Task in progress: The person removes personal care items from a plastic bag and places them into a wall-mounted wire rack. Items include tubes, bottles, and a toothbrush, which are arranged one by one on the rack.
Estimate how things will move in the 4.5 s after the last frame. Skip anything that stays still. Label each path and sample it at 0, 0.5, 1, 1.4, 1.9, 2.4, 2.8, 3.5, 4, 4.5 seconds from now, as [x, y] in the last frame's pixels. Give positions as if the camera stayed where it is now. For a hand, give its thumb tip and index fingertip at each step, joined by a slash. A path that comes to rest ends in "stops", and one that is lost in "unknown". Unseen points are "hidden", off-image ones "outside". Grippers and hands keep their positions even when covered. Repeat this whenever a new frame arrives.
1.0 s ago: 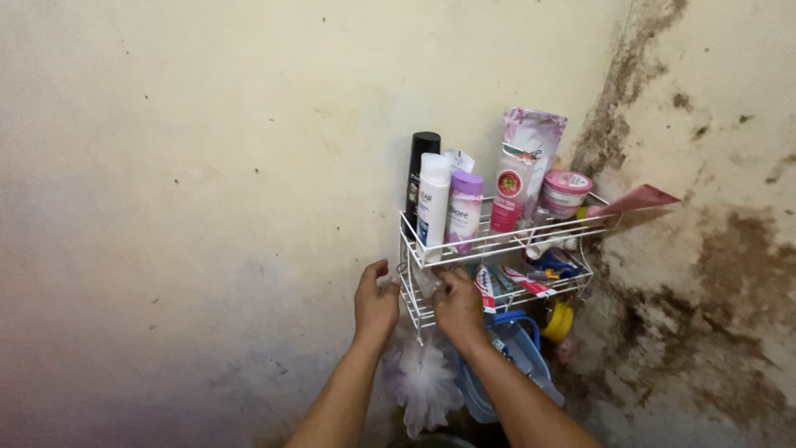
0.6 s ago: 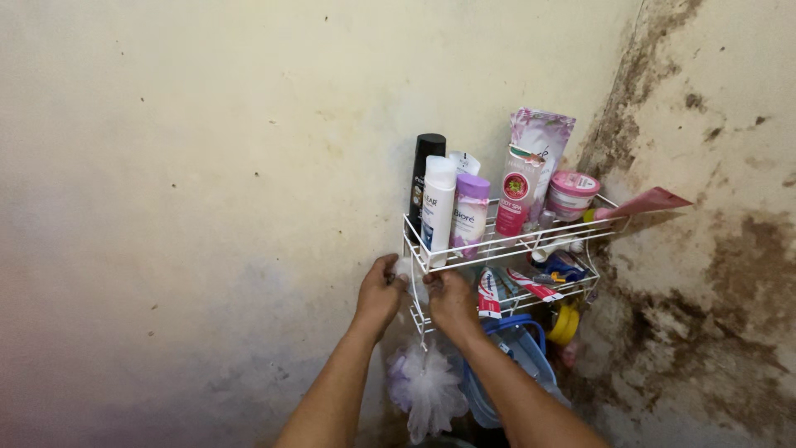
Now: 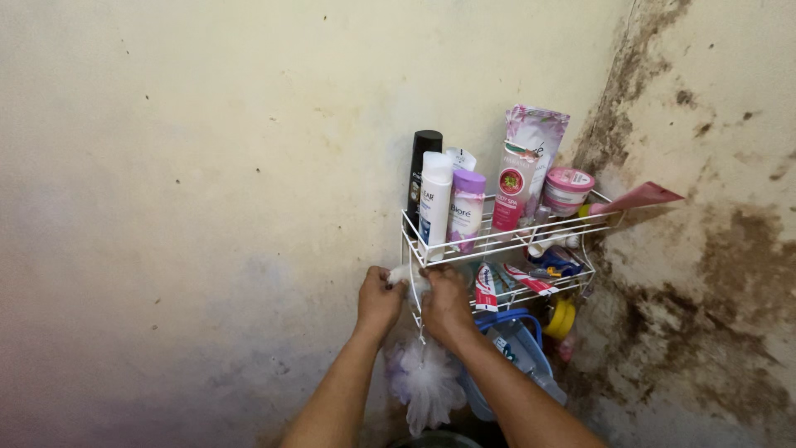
left hand: [405, 280]/[392, 276] [403, 291]/[391, 281] [399, 287]/[395, 268] [420, 302]/[410, 277] [439, 319]/[441, 285] [435, 322]/[433, 294] [445, 320]/[438, 298] [438, 323]/[438, 297] [440, 337]/[440, 294] [435, 351]/[424, 314]
right hand: [432, 294]/[423, 272] [431, 309]/[425, 276] [435, 319]/[431, 282] [435, 309]/[447, 273] [456, 322]/[451, 295] [462, 314]/[460, 289] [462, 312]/[460, 291] [460, 318]/[451, 303] [451, 323]/[447, 299] [448, 346]/[437, 329]

